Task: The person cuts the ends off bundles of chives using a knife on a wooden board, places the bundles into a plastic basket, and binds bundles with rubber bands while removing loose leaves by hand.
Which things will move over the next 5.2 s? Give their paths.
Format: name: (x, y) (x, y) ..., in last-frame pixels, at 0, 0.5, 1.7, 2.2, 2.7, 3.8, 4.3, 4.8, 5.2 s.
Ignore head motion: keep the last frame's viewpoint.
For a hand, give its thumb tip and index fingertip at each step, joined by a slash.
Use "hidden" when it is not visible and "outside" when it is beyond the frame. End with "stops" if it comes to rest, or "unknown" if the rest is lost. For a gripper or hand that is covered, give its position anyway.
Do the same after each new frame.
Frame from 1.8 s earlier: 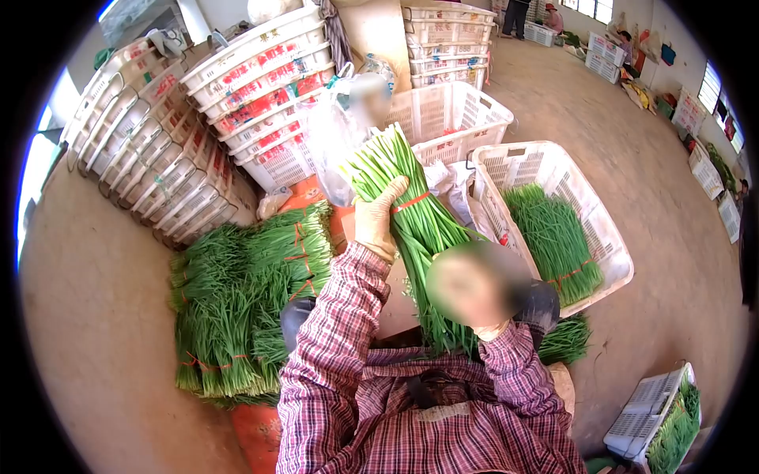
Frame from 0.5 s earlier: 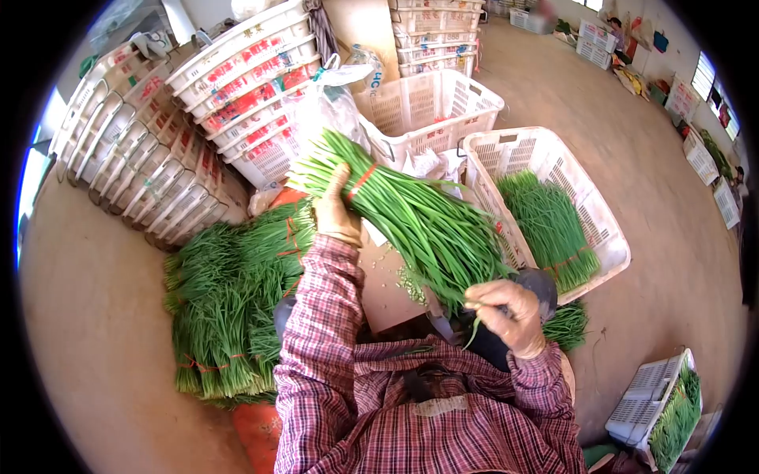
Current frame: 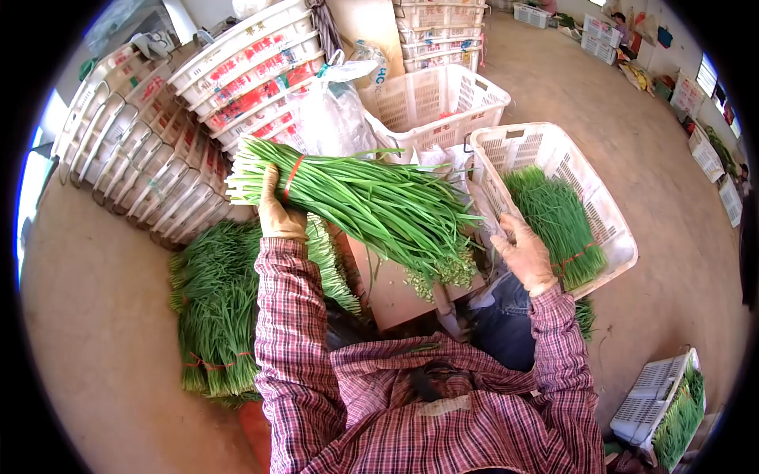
bundle of chives with red band: (353, 201) (361, 204) (500, 202) (459, 203) (434, 211) (458, 249) (465, 241) (474, 225) (477, 228)
left hand: (267, 166)/(276, 160) (275, 167)/(283, 161) (428, 289)/(439, 284) (456, 256)/(429, 215) (437, 254)/(421, 230) (459, 271)/(440, 245) stops
right hand: (496, 234)/(500, 222) (439, 285)/(447, 276) (465, 236)/(464, 215) (455, 267)/(455, 243) (488, 257)/(494, 239) (443, 199)/(440, 170) (436, 183)/(440, 170) (489, 141)/(490, 121) (472, 161)/(477, 144)

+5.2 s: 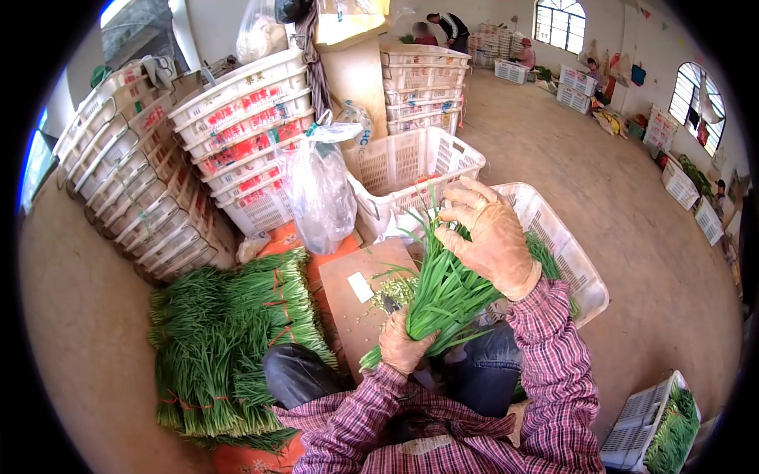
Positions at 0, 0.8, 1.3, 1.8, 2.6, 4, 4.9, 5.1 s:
bundle of chives with red band: (448, 289) (451, 289) (451, 288) (449, 290) (407, 286) (387, 293) stops
left hand: (436, 332)/(413, 303) (436, 333)/(414, 305) (435, 333)/(414, 305) (434, 335)/(413, 307) (405, 310)/(390, 295) (370, 303)/(358, 296) (369, 312)/(339, 294) (326, 298)/(305, 290)
right hand: (443, 233)/(447, 218) (452, 232)/(456, 228) (442, 236)/(449, 226) (455, 204)/(455, 202) (461, 228)/(473, 189) (413, 344)/(432, 304) (419, 345)/(437, 305) (421, 347)/(438, 306)

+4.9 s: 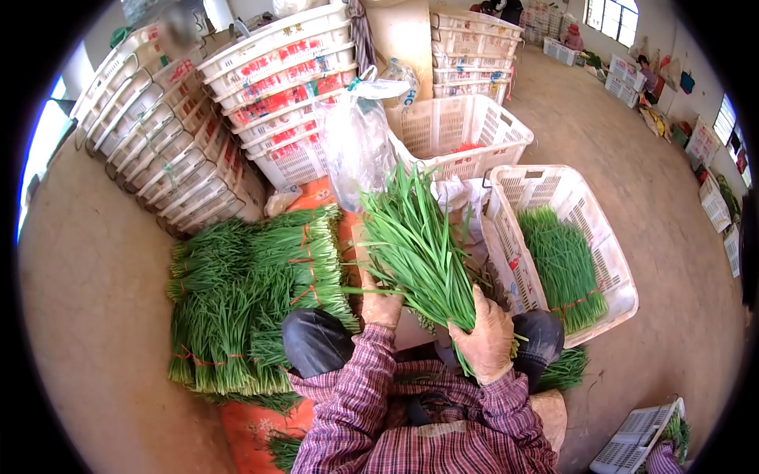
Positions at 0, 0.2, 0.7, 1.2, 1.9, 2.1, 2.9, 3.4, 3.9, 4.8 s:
bundle of chives with red band: (427, 263) (427, 263) (422, 269) (435, 272) (426, 249) (443, 255) (444, 263) (449, 265) (453, 272) (429, 266)
left hand: (402, 283)/(373, 260) (358, 263)/(336, 252) (370, 230)/(371, 232) (319, 228)/(325, 231) (428, 267)/(415, 251) (434, 272)/(424, 254) (438, 275)/(427, 256) (442, 277)/(433, 258) (450, 284)/(442, 262) (421, 274)/(412, 259)
right hand: (452, 327)/(479, 286) (454, 329)/(480, 288) (455, 333)/(476, 292) (461, 323)/(486, 288) (452, 325)/(480, 287) (448, 304)/(473, 271) (506, 284)/(526, 263) (472, 281)/(470, 264) (476, 261)/(478, 223) (536, 202)/(532, 192)

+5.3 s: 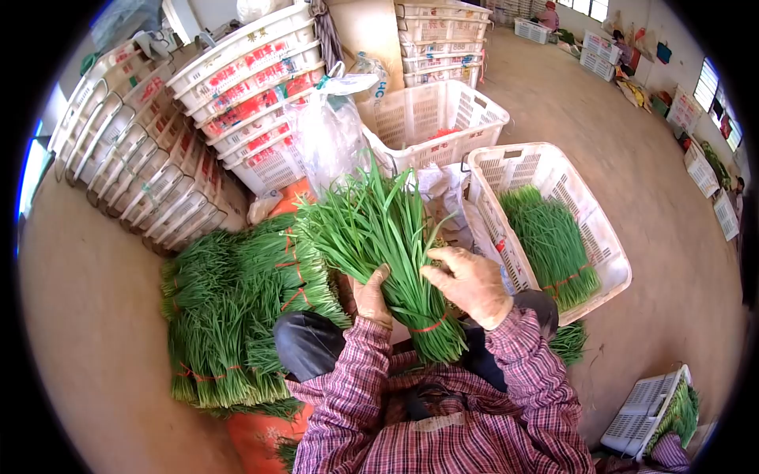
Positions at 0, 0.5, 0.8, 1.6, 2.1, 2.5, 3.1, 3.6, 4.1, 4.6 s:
bundle of chives with red band: (394, 261) (385, 268) (379, 264) (428, 275) (411, 281) (400, 256) (405, 251) (408, 250) (415, 251) (417, 259)
left hand: (383, 266)/(374, 253) (367, 263)/(370, 258) (365, 261)/(366, 256) (326, 216)/(323, 211) (384, 292)/(409, 288) (402, 267)/(405, 257) (403, 272)/(408, 260) (408, 274)/(413, 263) (419, 280)/(412, 264) (416, 278)/(418, 267)
right hand: (428, 269)/(434, 253) (469, 267)/(466, 265) (465, 250)/(485, 203) (450, 295)/(427, 299) (453, 308)/(422, 316) (425, 310)/(427, 270) (435, 304)/(436, 272) (468, 273)/(479, 243) (454, 224)/(453, 206) (494, 192)/(488, 188)

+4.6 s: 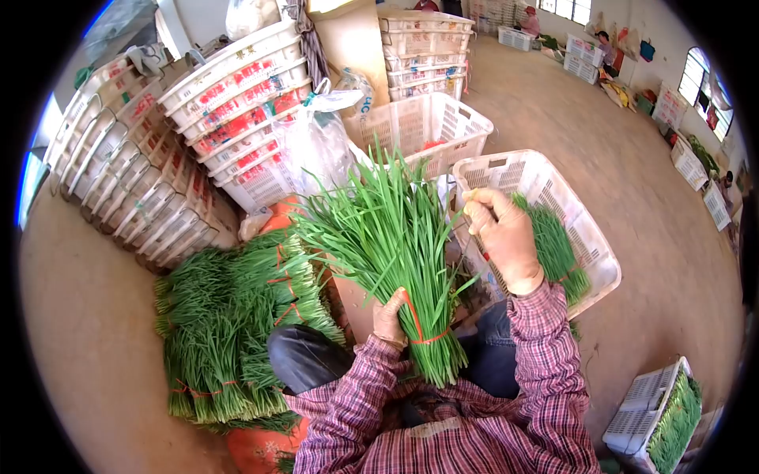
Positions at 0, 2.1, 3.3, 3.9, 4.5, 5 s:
bundle of chives with red band: (403, 270) hidden (460, 278) (506, 229) (544, 248) (485, 234)

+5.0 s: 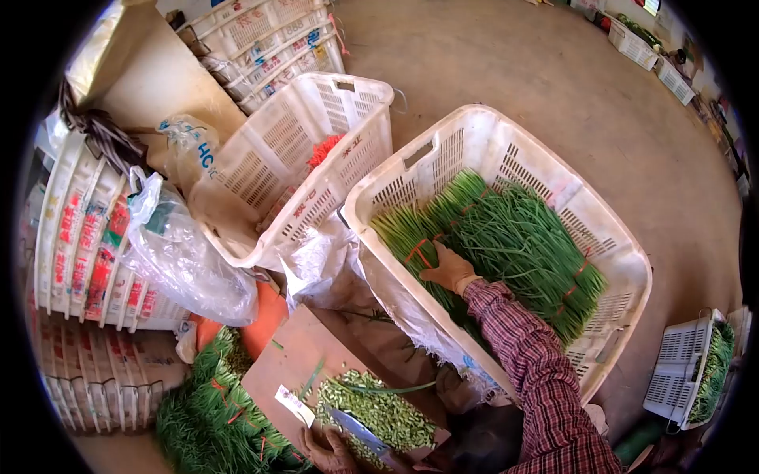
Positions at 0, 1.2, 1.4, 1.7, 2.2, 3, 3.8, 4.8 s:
bundle of chives with red band: (441, 275) (470, 286) (470, 286) hidden hidden hidden hidden hidden
left hand: (331, 430)/(304, 427) (340, 453)/(336, 439) (411, 447)/(411, 432) (552, 376)/(545, 374) (385, 443)/(382, 431) outside (278, 454)/(262, 439) (220, 394)/(207, 383)
right hand: (424, 278)/(440, 241) (531, 392)/(525, 377) (540, 409)/(537, 392) (536, 418)/(537, 404) (528, 398)/(522, 387) (556, 364)/(556, 352) (423, 462)/(421, 441) (408, 465)/(402, 438)

